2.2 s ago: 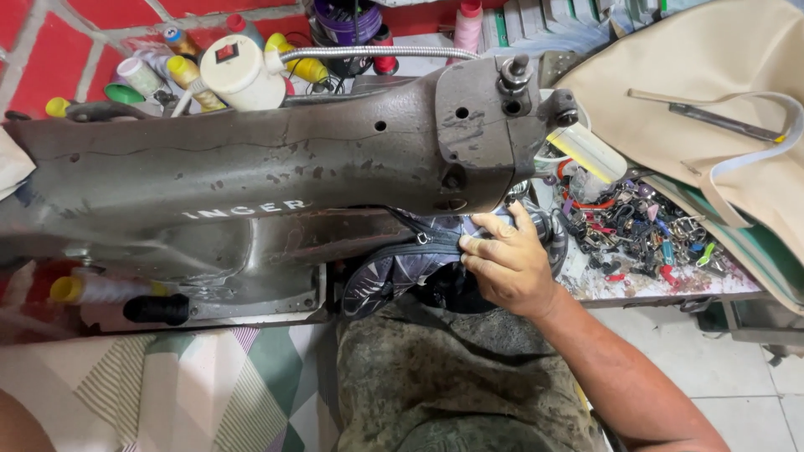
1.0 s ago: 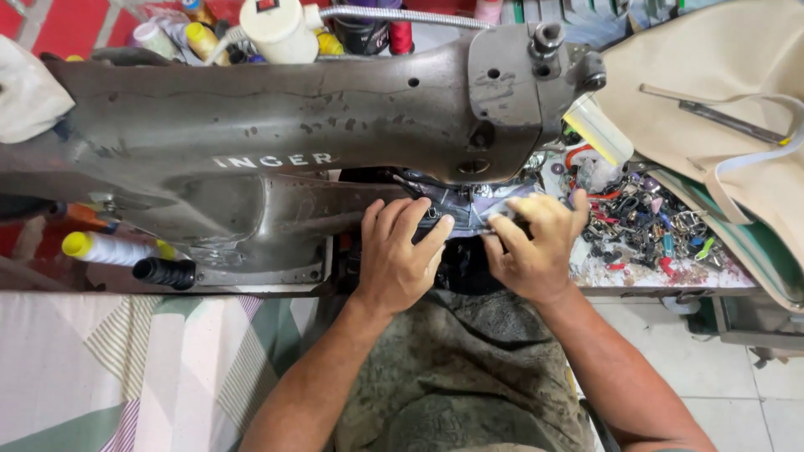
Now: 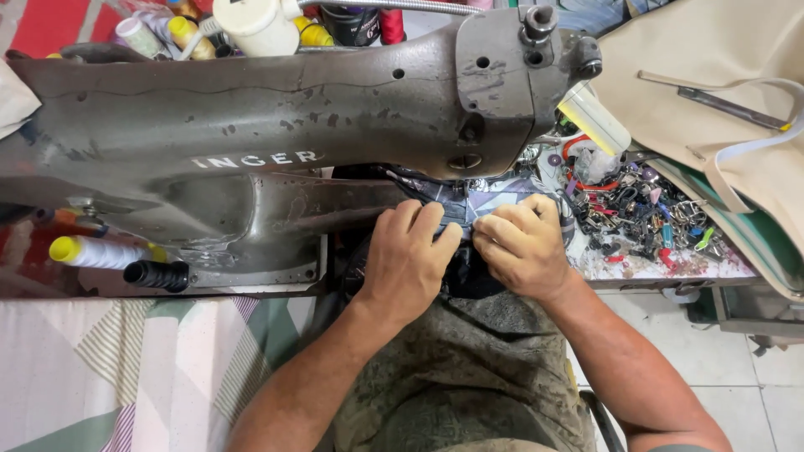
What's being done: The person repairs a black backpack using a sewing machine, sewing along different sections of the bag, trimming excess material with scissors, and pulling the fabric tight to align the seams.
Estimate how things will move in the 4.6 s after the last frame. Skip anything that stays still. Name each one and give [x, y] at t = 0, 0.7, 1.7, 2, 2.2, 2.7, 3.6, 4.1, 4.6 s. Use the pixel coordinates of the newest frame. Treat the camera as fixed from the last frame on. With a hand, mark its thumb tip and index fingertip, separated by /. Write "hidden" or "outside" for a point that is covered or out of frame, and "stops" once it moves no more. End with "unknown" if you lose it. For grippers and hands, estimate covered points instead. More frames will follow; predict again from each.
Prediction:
black and grey patterned backpack: [462, 226] [471, 217] [451, 232] [456, 230] [459, 231] [458, 232] [459, 229] [449, 241] [450, 241]
left hand: [449, 240]/[444, 235] [456, 247]/[452, 239] [437, 192]/[421, 190] [437, 191]/[430, 178] [437, 189]/[431, 187] [438, 189]/[431, 186] [439, 184]/[434, 183] [438, 189]/[433, 186] [440, 179]/[433, 186]

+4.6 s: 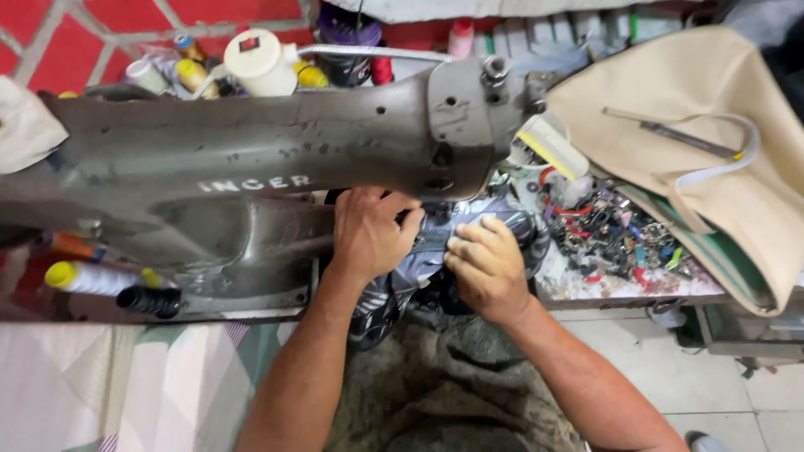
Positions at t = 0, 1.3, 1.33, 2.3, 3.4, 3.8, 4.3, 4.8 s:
right hand: [447, 261]/[443, 261] [451, 261]/[445, 261] [451, 261]/[445, 261] [447, 256]/[444, 261] [446, 255]/[443, 261] [447, 252]/[444, 260] [445, 258]/[442, 262] [465, 250]/[459, 247]

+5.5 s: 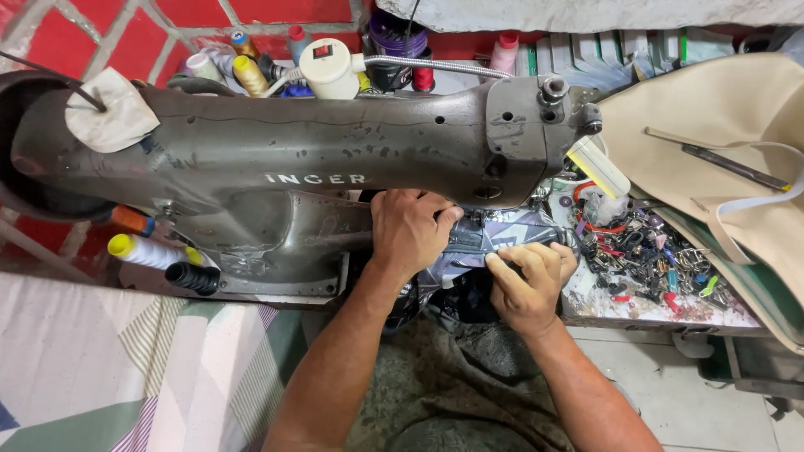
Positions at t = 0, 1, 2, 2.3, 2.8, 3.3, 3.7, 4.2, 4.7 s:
black and grey patterned backpack: [465, 264] [466, 262] [487, 259] stops
left hand: [455, 216]/[448, 211] [451, 204]/[450, 209] [452, 248]/[464, 247] [463, 248]/[475, 246] [468, 253]/[478, 250] [466, 253]/[479, 249] [465, 251]/[477, 245] [472, 245]/[473, 245] [476, 249]/[472, 250]
right hand: [498, 259]/[486, 259] [499, 246]/[491, 248] [494, 204]/[500, 213] [496, 210]/[492, 204] [490, 206]/[489, 196] [485, 201]/[492, 195] [486, 197]/[496, 195] [498, 200]/[506, 203] [502, 196]/[506, 203]

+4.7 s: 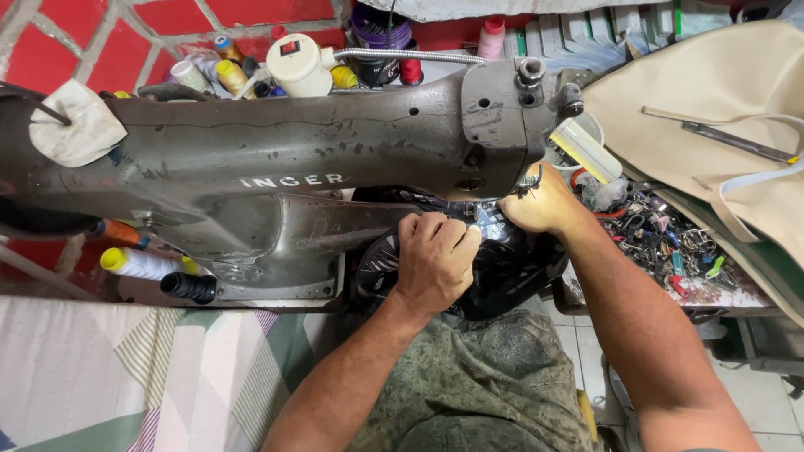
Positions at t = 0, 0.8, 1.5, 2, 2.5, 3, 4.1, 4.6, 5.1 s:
black and grey patterned backpack: [485, 255] [484, 258] [481, 260] [483, 261] [482, 261] [483, 262] [481, 261] [474, 264] [453, 264]
left hand: [471, 244]/[468, 245] [461, 227]/[464, 234] [467, 225]/[467, 232] [468, 227]/[466, 237] [467, 227]/[467, 235] [462, 228]/[467, 241] [464, 228]/[466, 236] [463, 226]/[463, 227] [7, 211]/[14, 173]
right hand: [496, 188]/[502, 195] [489, 177]/[496, 187] [498, 175]/[501, 186] [487, 187]/[488, 191] [484, 190]/[486, 190] [481, 190]/[481, 187] [496, 179]/[496, 188] [508, 179]/[513, 186] [478, 249]/[502, 218]

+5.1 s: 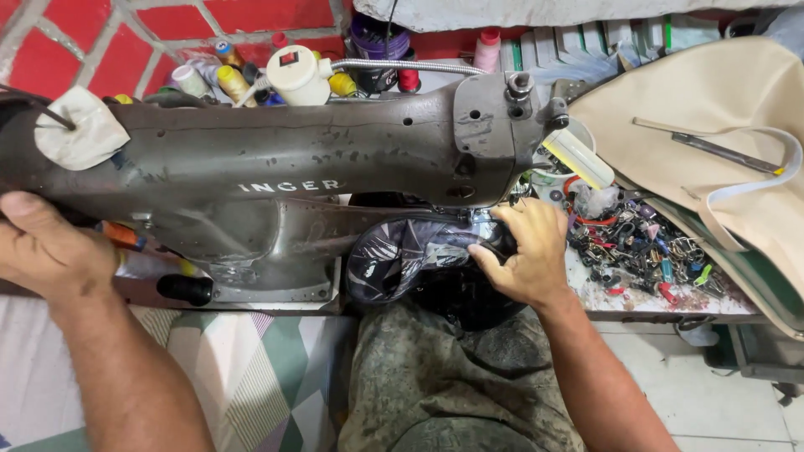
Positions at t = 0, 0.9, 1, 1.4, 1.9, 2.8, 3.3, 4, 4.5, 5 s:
black and grey patterned backpack: [446, 261] [441, 270] [447, 270] [474, 282] [504, 303] [510, 324] [503, 325] [503, 325] [510, 321] [505, 329]
red-handled scissors: [590, 218] [590, 218] [590, 218] [590, 218] [590, 218] [590, 218] [590, 218] [587, 209] [678, 137] [757, 186]
small clear plastic bag: [595, 201] [595, 201] [595, 201] [595, 201] [595, 201] [595, 201] [608, 183] [689, 172] stops
left hand: [13, 200]/[19, 164] [394, 254]/[379, 229] [419, 250]/[401, 192] [434, 289]/[432, 282] [491, 323]/[515, 264] [496, 306]/[484, 290] [487, 305]/[476, 286] stops
right hand: [470, 247]/[494, 217] [479, 312]/[507, 260] [481, 311]/[510, 258] [499, 308]/[509, 268] [525, 379]/[535, 341] [711, 212]/[733, 192] [593, 194]/[597, 187] [602, 186]/[589, 161] [715, 128]/[700, 122] [774, 200]/[803, 166]

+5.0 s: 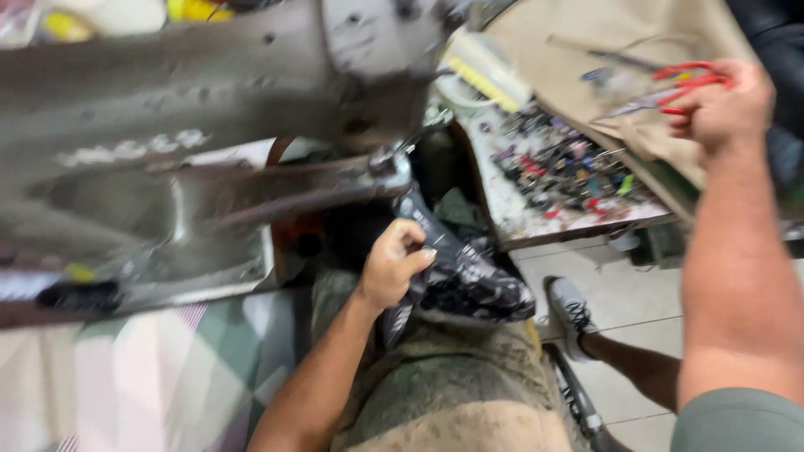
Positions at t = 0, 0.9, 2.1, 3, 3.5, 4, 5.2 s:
black and grey patterned backpack: [455, 274] [434, 275] [416, 278] [418, 289] [428, 288] [444, 285] [442, 283]
red-handled scissors: [672, 92] hidden [454, 297] [429, 248] [492, 281] [501, 274] [525, 247]
left hand: [431, 253]/[419, 242] [387, 242]/[408, 215] [396, 257]/[398, 262] [391, 267]/[390, 250] [419, 279]/[420, 232] [435, 278]/[431, 218] [434, 271]/[427, 208]

